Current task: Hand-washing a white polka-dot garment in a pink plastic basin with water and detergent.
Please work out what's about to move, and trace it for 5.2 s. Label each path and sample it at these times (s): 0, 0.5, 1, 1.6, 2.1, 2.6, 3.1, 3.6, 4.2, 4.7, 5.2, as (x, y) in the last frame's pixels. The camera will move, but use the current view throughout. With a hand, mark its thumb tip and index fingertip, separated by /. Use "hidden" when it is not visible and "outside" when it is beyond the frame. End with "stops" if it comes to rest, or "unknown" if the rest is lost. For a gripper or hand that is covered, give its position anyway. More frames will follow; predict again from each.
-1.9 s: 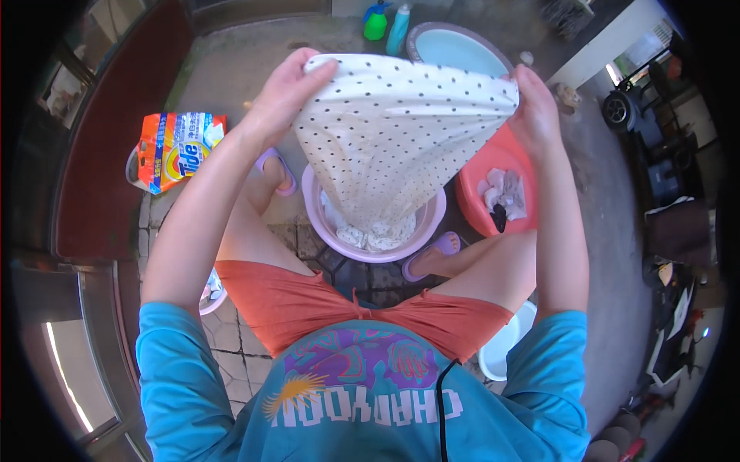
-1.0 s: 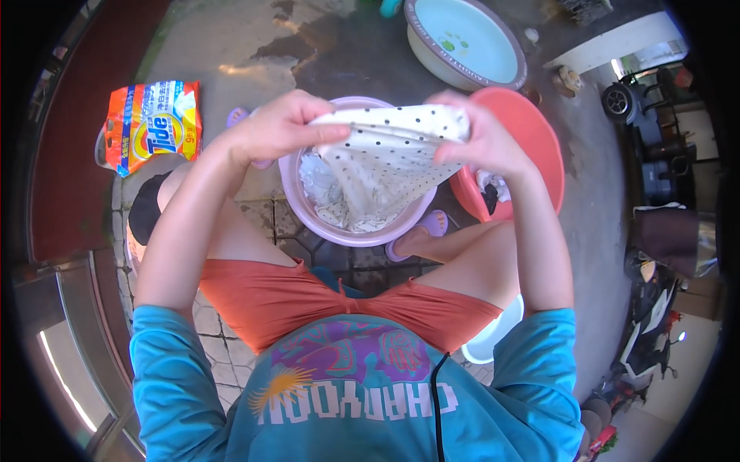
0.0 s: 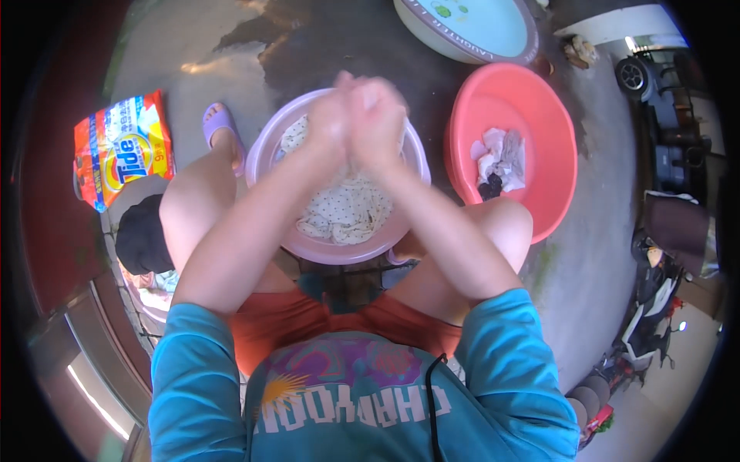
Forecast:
white polka-dot garment: (350, 194) (345, 204) (340, 198) (324, 205) (324, 203) (336, 202) (338, 202) (342, 204) (358, 181) (344, 144) (371, 142)
left hand: (350, 74)/(364, 93) (340, 74)/(356, 90) (336, 69)/(352, 93) (334, 71)/(351, 96) (342, 77)/(360, 102) (344, 79)/(364, 101) (341, 75)/(351, 100) (344, 79)/(365, 105) (365, 76)/(390, 104) (290, 44)/(291, 55) (346, 126)/(345, 118)
right hand: (362, 87)/(365, 104) (366, 89)/(367, 107) (376, 82)/(377, 91) (340, 102)/(345, 112) (349, 109)/(362, 110) (362, 91)/(361, 85) (372, 93)/(373, 94) (372, 96)/(364, 95) (420, 61)/(415, 55) (399, 81)/(390, 72) (451, 44)/(441, 35)

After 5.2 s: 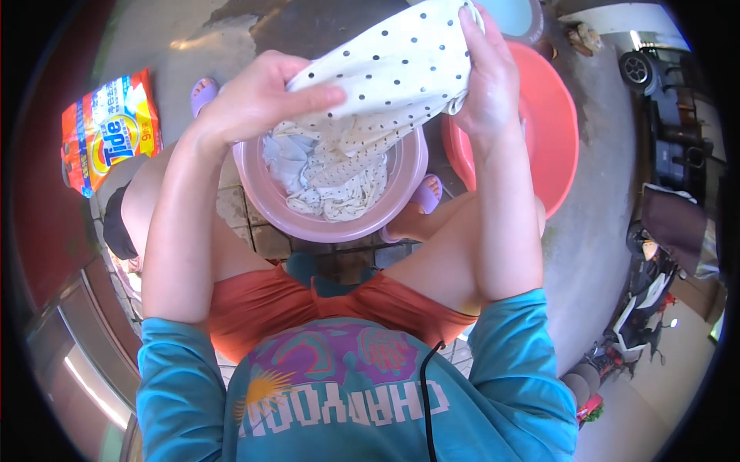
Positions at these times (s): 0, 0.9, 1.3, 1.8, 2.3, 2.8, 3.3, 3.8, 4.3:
white polka-dot garment: (370, 110) (354, 166) (333, 177) (320, 181) (328, 179) (323, 179) (349, 162) (326, 119) (368, 121)
left hand: (343, 91)/(342, 84) (337, 56)/(365, 73) (339, 36)/(363, 60) (338, 40)/(348, 61) (353, 46)/(359, 71) (346, 40)/(359, 57) (358, 38)/(386, 63) (270, 7)/(299, 3) (331, 121)/(332, 109)
right hand: (462, 9)/(451, 0) (363, 32)/(369, 49) (343, 56)/(349, 76) (336, 60)/(347, 74) (380, 33)/(384, 48) (373, 39)/(373, 58) (403, 21)/(394, 40) (379, 80)/(370, 60) (462, 36)/(425, 33)

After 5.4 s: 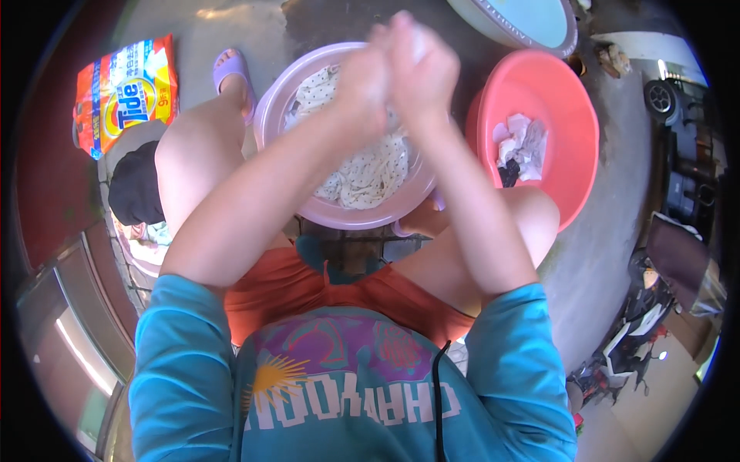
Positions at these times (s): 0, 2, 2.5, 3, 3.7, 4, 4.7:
white polka-dot garment: (376, 156) (369, 162) (352, 165) (351, 161) (394, 156) (398, 96) (385, 81)
left hand: (385, 30)/(401, 55) (398, 39)/(422, 62) (384, 30)/(411, 59) (394, 30)/(411, 60) (421, 43)/(450, 65) outside/(370, 11) outside
right hand: (418, 20)/(413, 43) (416, 39)/(402, 58) (409, 30)/(396, 50) (402, 33)/(393, 49) (487, 15)/(457, 34) (536, 50)/(499, 37) (492, 59)/(473, 42)

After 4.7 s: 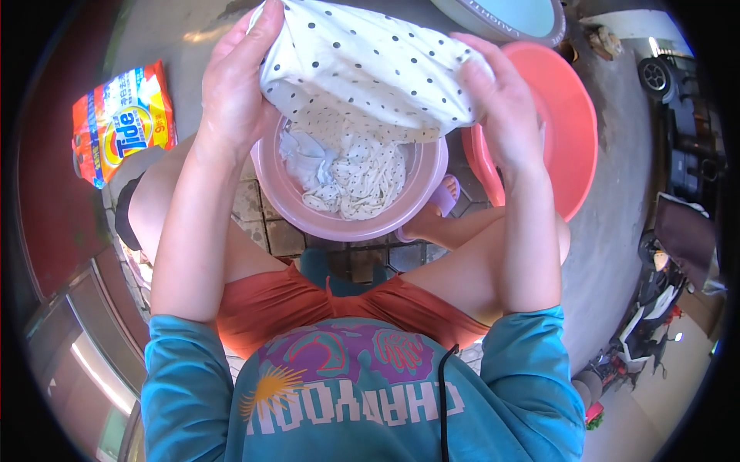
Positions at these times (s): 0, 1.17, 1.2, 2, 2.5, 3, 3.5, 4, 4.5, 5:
white polka-dot garment: (364, 98) (376, 156) (388, 142) (383, 156) (383, 155) (379, 156) (378, 122) (372, 97) (369, 94) (389, 115)
left hand: (263, 10)/(299, 10) (360, 36)/(373, 69) (364, 34)/(376, 65) (357, 55)/(379, 75) (357, 48)/(376, 67) (355, 44)/(378, 72) (360, 16)/(400, 42) outside/(324, 8) (276, 14)/(279, 0) (339, 116)/(344, 103)
right hand: (472, 61)/(453, 45) (354, 54)/(381, 71) (367, 42)/(388, 62) (375, 51)/(378, 71) (385, 54)/(387, 79) (375, 64)/(376, 84) (456, 17)/(434, 30) (491, 39)/(465, 34) (485, 49)/(475, 40) (502, 36)/(497, 24)

